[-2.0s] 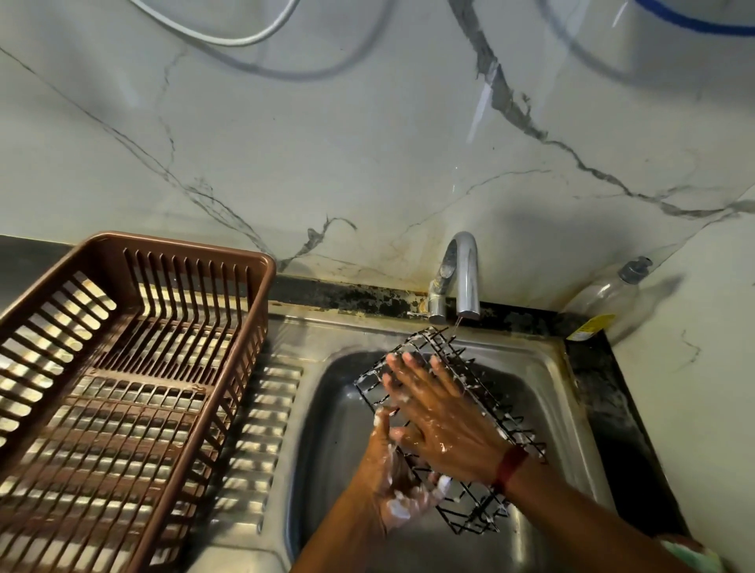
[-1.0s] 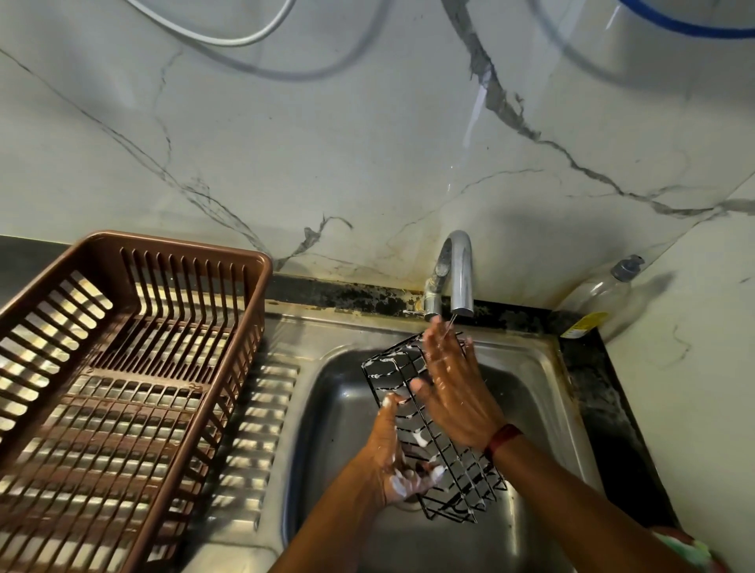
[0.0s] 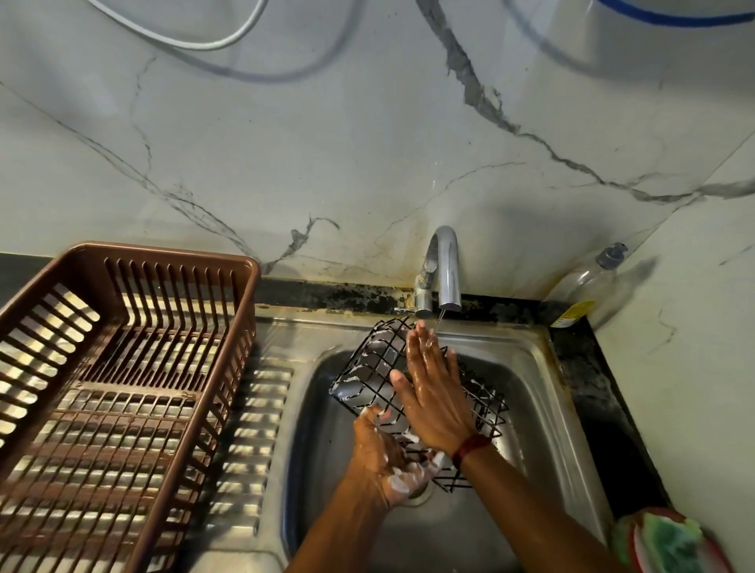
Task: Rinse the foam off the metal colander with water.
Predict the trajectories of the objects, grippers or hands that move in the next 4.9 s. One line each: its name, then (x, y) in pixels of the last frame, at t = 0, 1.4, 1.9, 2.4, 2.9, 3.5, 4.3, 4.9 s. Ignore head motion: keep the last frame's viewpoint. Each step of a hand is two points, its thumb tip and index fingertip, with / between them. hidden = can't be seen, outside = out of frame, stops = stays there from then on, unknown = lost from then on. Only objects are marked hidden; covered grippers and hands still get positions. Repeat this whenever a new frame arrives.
black wire basket colander: (416, 402) (378, 387) (379, 384) (397, 385) (428, 404) (423, 416) (426, 411) (412, 406)
left hand: (399, 409)/(439, 428) (377, 421)/(413, 417) (384, 418)/(409, 412) (389, 412)/(427, 410) (404, 396)/(437, 423) (388, 378)/(398, 430) (361, 397)/(343, 392) (376, 389)/(351, 385)
right hand: (399, 371)/(412, 330) (391, 395)/(403, 351) (401, 358)/(426, 326) (385, 398)/(391, 347) (408, 406)/(399, 354) (419, 354)/(417, 321) (493, 373)/(494, 384) (474, 373)/(478, 392)

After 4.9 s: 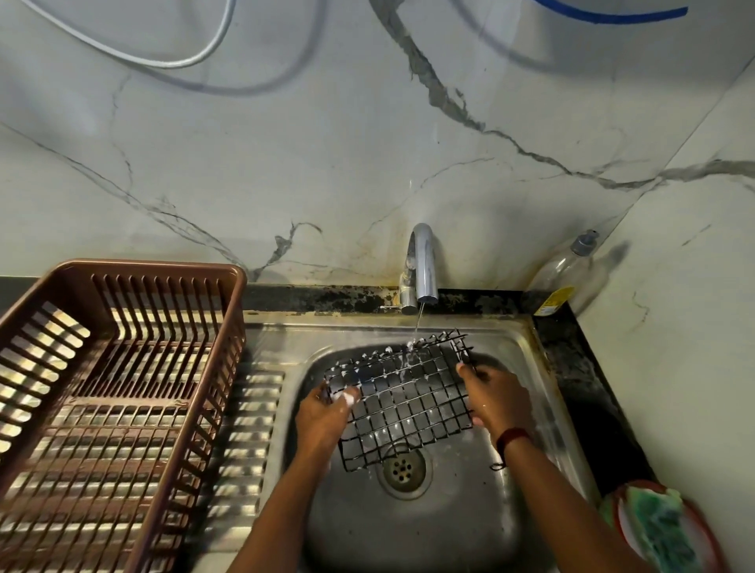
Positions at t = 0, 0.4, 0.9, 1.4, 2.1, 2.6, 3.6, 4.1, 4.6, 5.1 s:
black wire basket colander: (401, 399) (396, 392) (391, 395) (419, 386) (425, 379) (431, 378) (441, 404) (437, 404) (437, 423) (427, 427)
left hand: (365, 385)/(341, 384) (347, 390)/(334, 379) (345, 386)/(329, 368) (372, 370)/(356, 366) (370, 365)/(359, 360) (379, 363)/(372, 364) (392, 362)/(384, 366) (418, 349)/(390, 356) (414, 366)/(402, 360) (394, 368)/(364, 314)
right hand: (460, 363)/(464, 382) (441, 351)/(464, 323) (419, 344)/(442, 310) (429, 350)/(447, 315) (427, 353)/(451, 318) (412, 353)/(422, 316) (417, 335)/(413, 324) (407, 343)/(408, 337) (428, 354)/(428, 365) (442, 359)/(436, 378)

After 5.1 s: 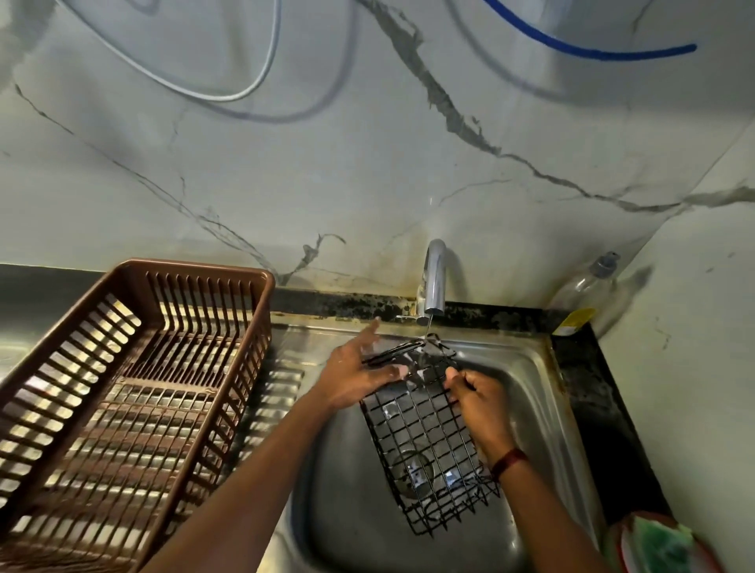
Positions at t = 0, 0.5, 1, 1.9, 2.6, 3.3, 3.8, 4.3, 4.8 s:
black wire basket colander: (429, 434) (417, 417) (405, 414) (407, 408) (410, 401) (406, 406) (398, 401) (404, 397) (398, 385)
left hand: (402, 374)/(378, 322) (401, 390)/(364, 359) (410, 395)/(362, 344) (411, 399)/(374, 342) (417, 402)/(371, 338) (409, 415)/(358, 350) (374, 416)/(338, 369) (391, 375)/(336, 361) (362, 371)/(332, 349)
right hand: (449, 370)/(441, 388) (458, 357)/(459, 365) (391, 362)/(391, 327) (403, 371)/(401, 332) (392, 352)/(393, 319) (396, 354)/(401, 328) (436, 337)/(420, 348) (421, 340)/(409, 346) (422, 375)/(425, 339)

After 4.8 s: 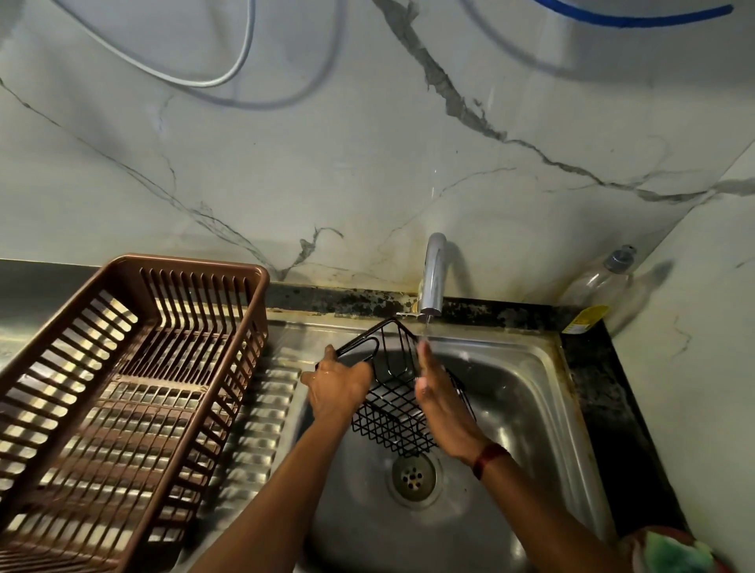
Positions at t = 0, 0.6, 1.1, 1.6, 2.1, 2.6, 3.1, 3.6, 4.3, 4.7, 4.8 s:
black wire basket colander: (395, 388) (373, 383) (367, 382) (375, 390) (377, 384) (410, 397) (430, 407) (405, 412) (395, 410) (396, 418) (396, 421)
left hand: (358, 372)/(328, 348) (336, 381)/(309, 362) (318, 391)/(292, 359) (321, 395)/(298, 365) (316, 391)/(307, 363) (332, 392)/(339, 393) (416, 398)/(381, 367) (385, 392)/(374, 389) (373, 402)/(346, 385) (371, 412)/(353, 392) (369, 414)/(352, 392)
right hand: (419, 378)/(423, 339) (416, 352)/(423, 340) (414, 353)/(423, 334) (416, 351)/(420, 346) (424, 343)/(418, 350) (474, 350)/(477, 358) (450, 347)/(466, 360) (383, 350)/(385, 335) (404, 335)/(414, 324) (406, 341)/(403, 334) (416, 339)/(413, 338)

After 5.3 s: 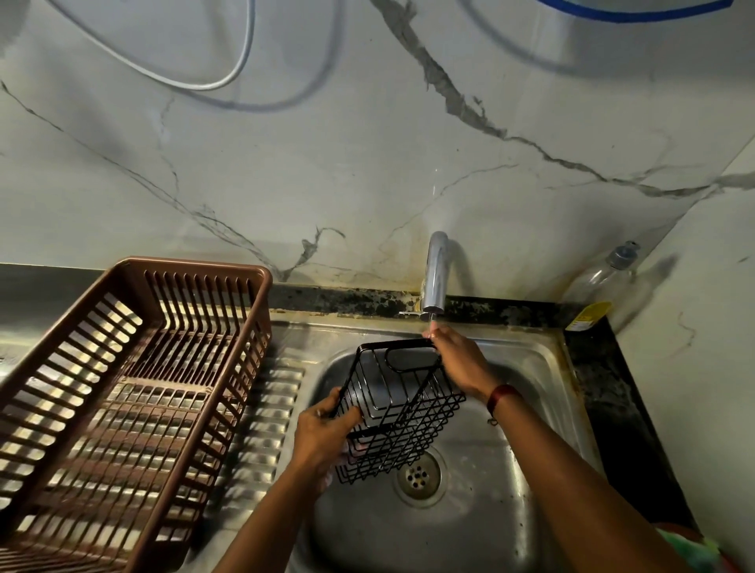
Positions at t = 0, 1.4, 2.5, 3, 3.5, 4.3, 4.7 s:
black wire basket colander: (395, 408) (401, 388) (400, 402) (414, 406) (427, 413) (454, 393) (453, 398)
left hand: (363, 410)/(348, 390) (387, 354)/(332, 350) (349, 403)/(334, 369) (331, 398)/(344, 405) (365, 414)/(356, 400) (381, 393)/(382, 397) (384, 401)/(385, 403)
right hand: (434, 324)/(417, 335) (411, 330)/(404, 319) (460, 360)/(461, 384) (499, 371)/(498, 402) (454, 382)/(447, 380) (395, 361)/(389, 372) (450, 366)/(457, 373)

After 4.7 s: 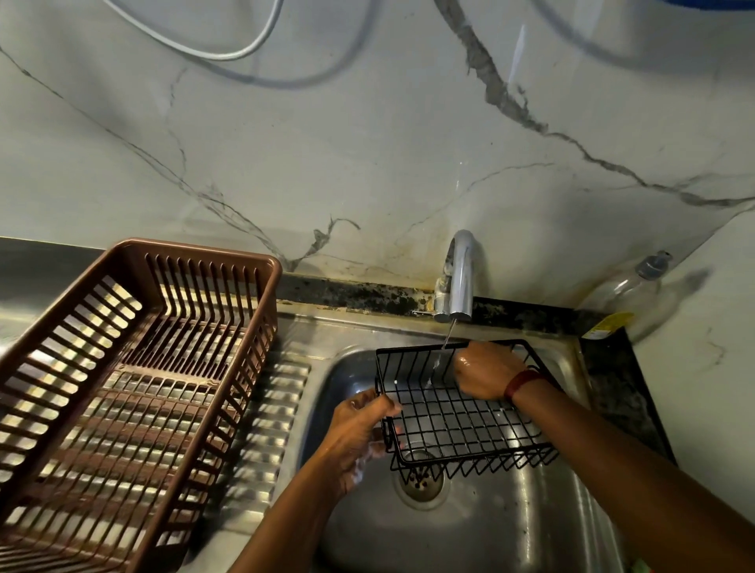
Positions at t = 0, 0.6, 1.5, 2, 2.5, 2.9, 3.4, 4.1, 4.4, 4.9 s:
black wire basket colander: (468, 405) (490, 406) (457, 405) (439, 408) (440, 421) (430, 421) (411, 416) (409, 429) (421, 443) (432, 454)
left hand: (398, 406)/(398, 407) (435, 405)/(426, 390) (396, 409)/(388, 404) (367, 410)/(364, 404) (377, 432)/(370, 412) (368, 435)/(361, 412) (354, 443)/(350, 429) (361, 462)/(333, 426) (297, 433)/(316, 436) (406, 415)/(394, 410)
right hand: (465, 370)/(471, 378) (419, 368)/(419, 378) (443, 369)/(441, 380) (456, 360)/(459, 372) (457, 367)/(462, 376) (426, 365)/(431, 379) (440, 343)/(433, 350) (472, 369)/(475, 378) (472, 363)/(463, 354) (443, 337)/(449, 343)

